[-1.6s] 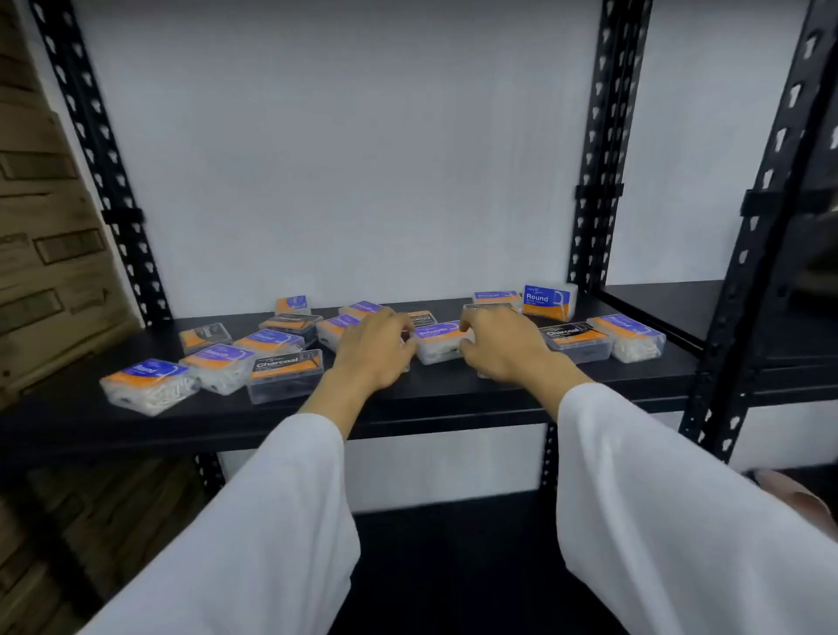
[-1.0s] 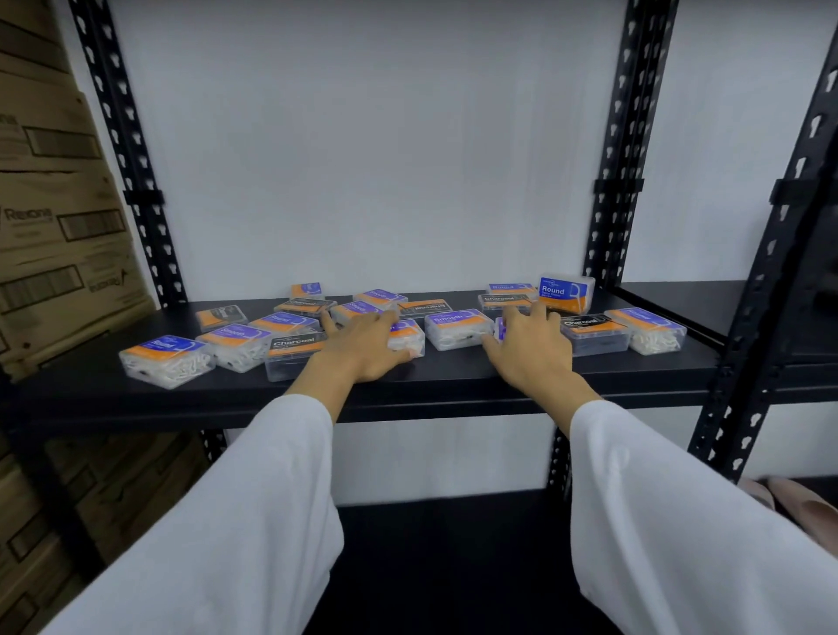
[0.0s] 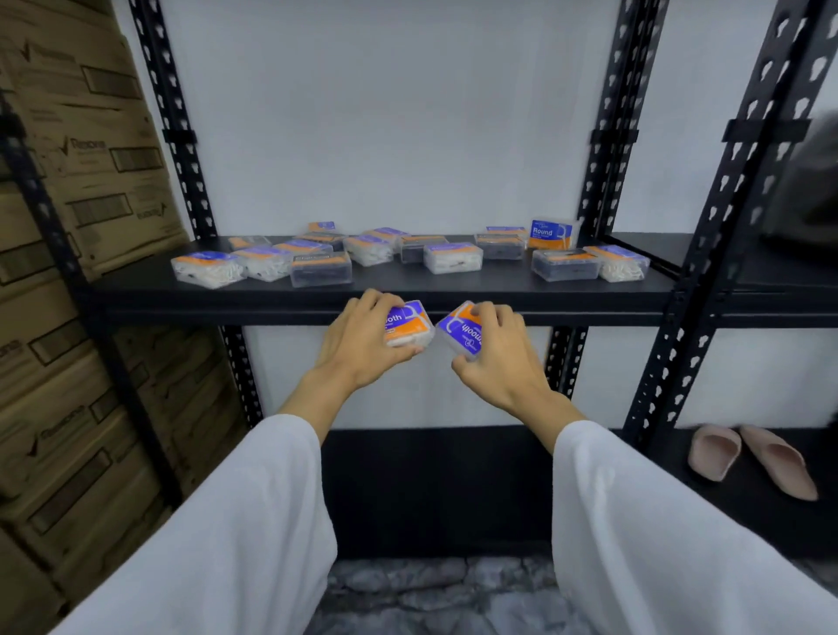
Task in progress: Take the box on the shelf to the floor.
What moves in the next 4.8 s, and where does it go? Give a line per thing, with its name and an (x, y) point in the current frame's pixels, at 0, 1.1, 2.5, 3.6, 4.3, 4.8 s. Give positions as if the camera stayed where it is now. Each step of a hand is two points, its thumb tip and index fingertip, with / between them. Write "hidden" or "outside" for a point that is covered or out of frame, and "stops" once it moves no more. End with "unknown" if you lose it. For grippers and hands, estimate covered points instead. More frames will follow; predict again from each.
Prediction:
purple and orange Smooth floss box: (406, 326) (402, 622) hidden hidden outside outside
purple and orange Smooth floss box: (465, 331) (449, 617) hidden hidden (455, 633) (455, 633)
black and orange Charcoal floss box: (321, 268) (321, 268) (321, 268) (332, 259) (364, 416) (392, 569)
purple and orange Smooth floss box: (453, 257) (453, 257) (453, 257) (439, 254) (437, 386) (460, 555)
left hand: (421, 346)/(400, 302) outside/(401, 606) (380, 337)/(385, 331) (356, 268)/(342, 245) (391, 438)/(372, 403) (405, 591)/(394, 556)
right hand: (460, 358)/(472, 317) outside/(454, 596) (424, 338)/(420, 332) (424, 256)/(450, 241) (418, 412)/(438, 377) (443, 573)/(459, 549)

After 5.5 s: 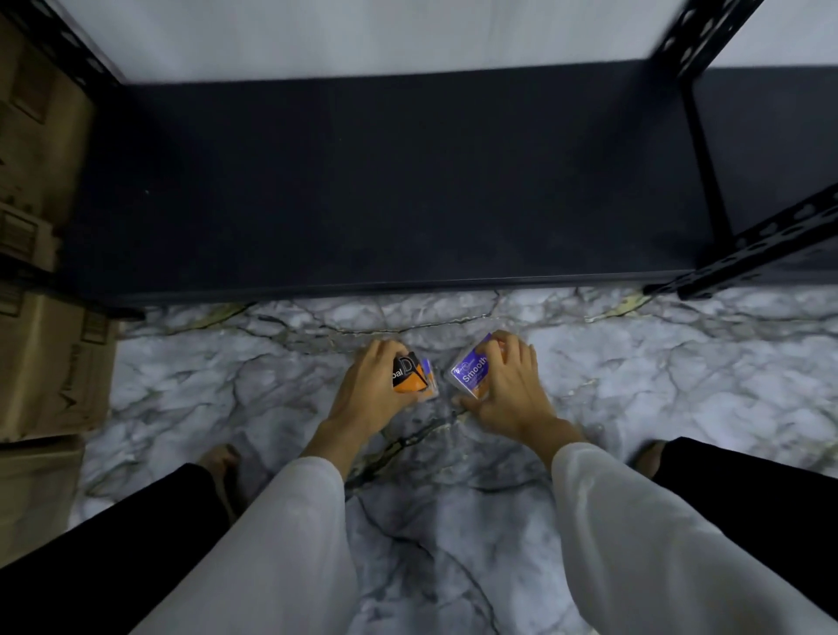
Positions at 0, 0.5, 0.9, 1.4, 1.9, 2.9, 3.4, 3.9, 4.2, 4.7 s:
black and orange Charcoal floss box: (407, 374) (389, 390) stops
blue and orange Round floss box: hidden hidden hidden hidden hidden hidden (252, 321) (334, 393) (346, 393) (344, 399)
blue and orange Round floss box: hidden hidden hidden hidden hidden hidden (418, 285) (418, 367) (405, 367) (391, 377)
left hand: (428, 391)/(406, 357) (392, 318)/(393, 301) unknown
right hand: (459, 394)/(481, 357) (512, 321)/(497, 311) unknown

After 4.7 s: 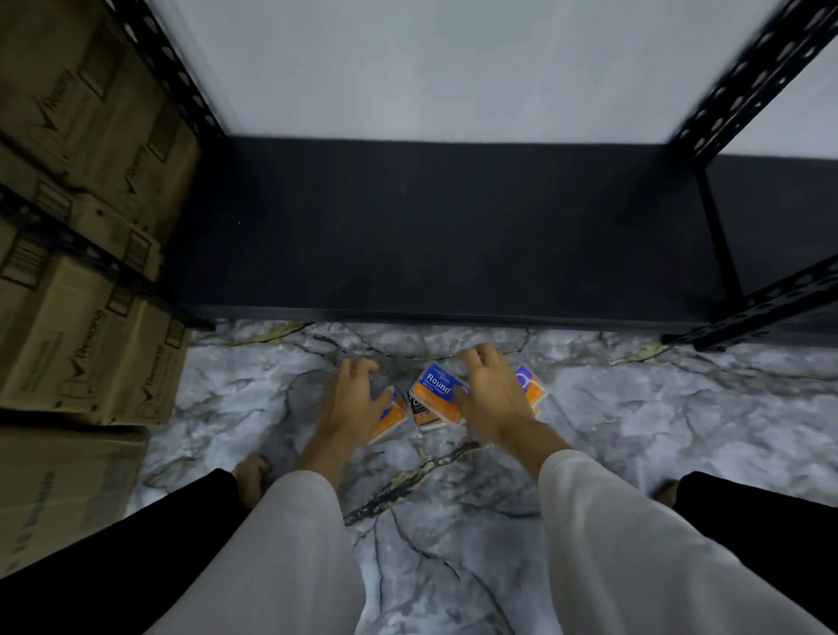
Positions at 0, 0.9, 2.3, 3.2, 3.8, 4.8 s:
blue and orange Round floss box: (386, 415) hidden hidden (382, 440) stops
blue and orange Round floss box: (441, 393) hidden hidden (460, 413) stops
black and orange Charcoal floss box: hidden hidden hidden hidden (461, 382) (448, 408)
black and orange Charcoal floss box: hidden hidden hidden outside (560, 378) (541, 405)

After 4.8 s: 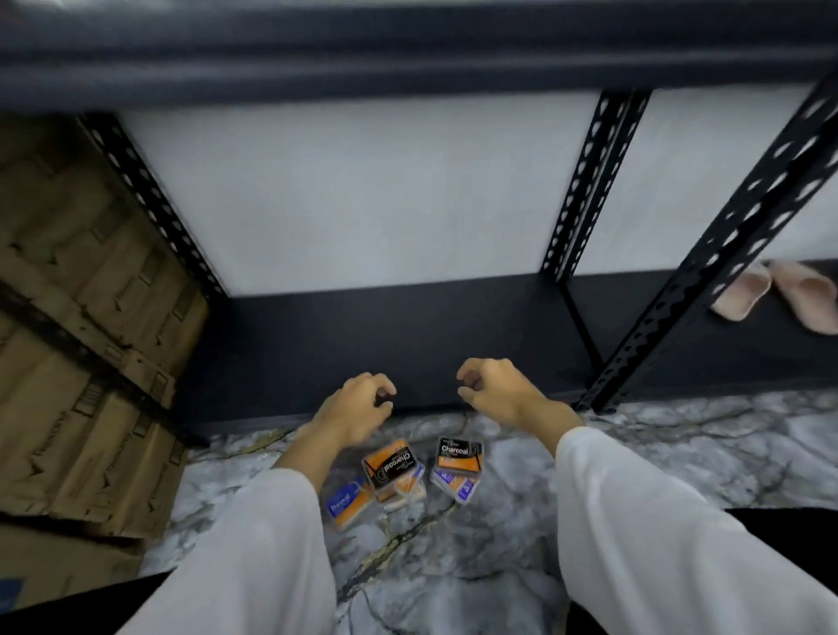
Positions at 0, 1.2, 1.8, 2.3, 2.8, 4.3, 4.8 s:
purple and orange Smooth floss box: hidden outside outside outside (341, 246) (392, 454) (384, 466)
black and orange Charcoal floss box: hidden outside outside outside (488, 240) (455, 445) (455, 450)
left hand: (389, 403)/(395, 396) outside outside outside (379, 280)/(337, 211) (391, 441)/(388, 422) (453, 280)/(457, 265)
right hand: (461, 389)/(458, 379) outside outside outside (451, 287)/(472, 206) (452, 441)/(448, 417) (549, 272)/(538, 259)

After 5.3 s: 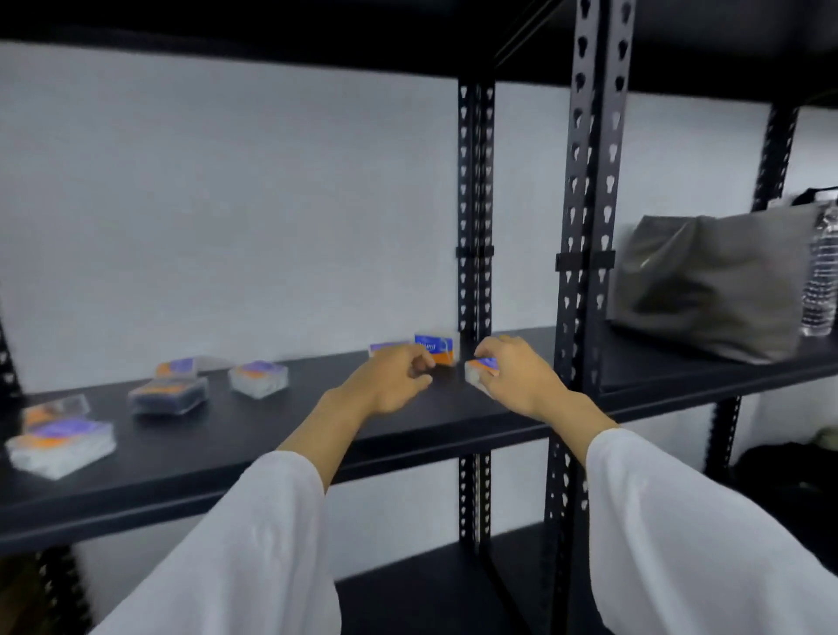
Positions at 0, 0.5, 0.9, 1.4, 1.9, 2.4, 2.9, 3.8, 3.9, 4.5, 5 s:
blue and orange Round floss box: (436, 350) (441, 348) (435, 337) (280, 409) outside outside outside stops
blue and orange Round floss box: (483, 372) (486, 367) (477, 354) (373, 428) outside outside outside outside stops
purple and orange Smooth floss box: (60, 446) (60, 446) (60, 446) (60, 446) (60, 446) (60, 446) (60, 446) (60, 446) (60, 446) (60, 446) (78, 442)
left hand: (429, 375)/(431, 363) (441, 354)/(444, 319) (431, 345)/(433, 317) (283, 424)/(280, 389) outside outside outside outside outside (21, 476)/(47, 446) (30, 459)/(108, 408)
right hand: (478, 364)/(478, 353) (478, 375)/(488, 348) (469, 374)/(477, 328) (354, 473)/(359, 401) outside outside outside outside outside (149, 451)/(141, 441) (153, 398)/(165, 370)

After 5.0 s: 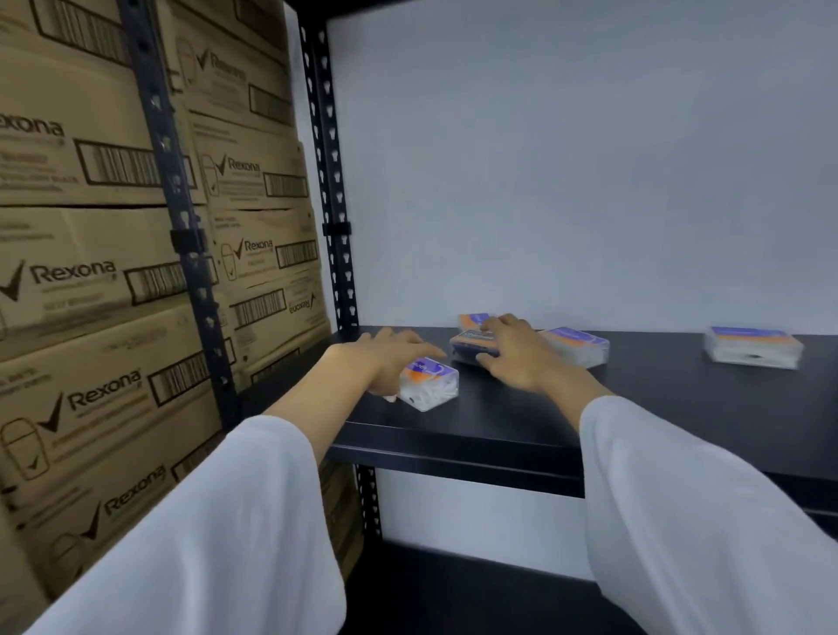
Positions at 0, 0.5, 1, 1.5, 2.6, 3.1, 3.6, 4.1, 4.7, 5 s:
purple and orange Smooth floss box: (427, 382) (422, 378) (442, 617) outside outside outside hidden hidden hidden hidden
black and orange Charcoal floss box: (475, 347) (488, 356) (584, 525) outside outside outside hidden hidden hidden hidden
small black and orange floss box: (402, 347) (402, 347) (402, 347) (402, 347) (402, 347) (402, 347) (402, 347) (404, 347) (407, 348) (424, 350)
purple and orange Smooth floss box: (576, 346) (576, 346) (576, 346) (576, 346) (576, 346) (576, 346) (576, 346) (568, 347) (561, 348) (572, 363)
left hand: (394, 388)/(444, 354) (423, 409)/(423, 355) outside/(420, 576) outside outside outside (547, 503)/(549, 484) (461, 341)/(451, 330) (429, 362)/(401, 340) (447, 373)/(425, 343)
right hand: (479, 352)/(484, 325) (485, 376)/(496, 342) (602, 612)/(621, 535) outside outside outside (670, 548)/(662, 545) (588, 344)/(583, 333) (568, 354)/(571, 339) (578, 385)/(593, 352)

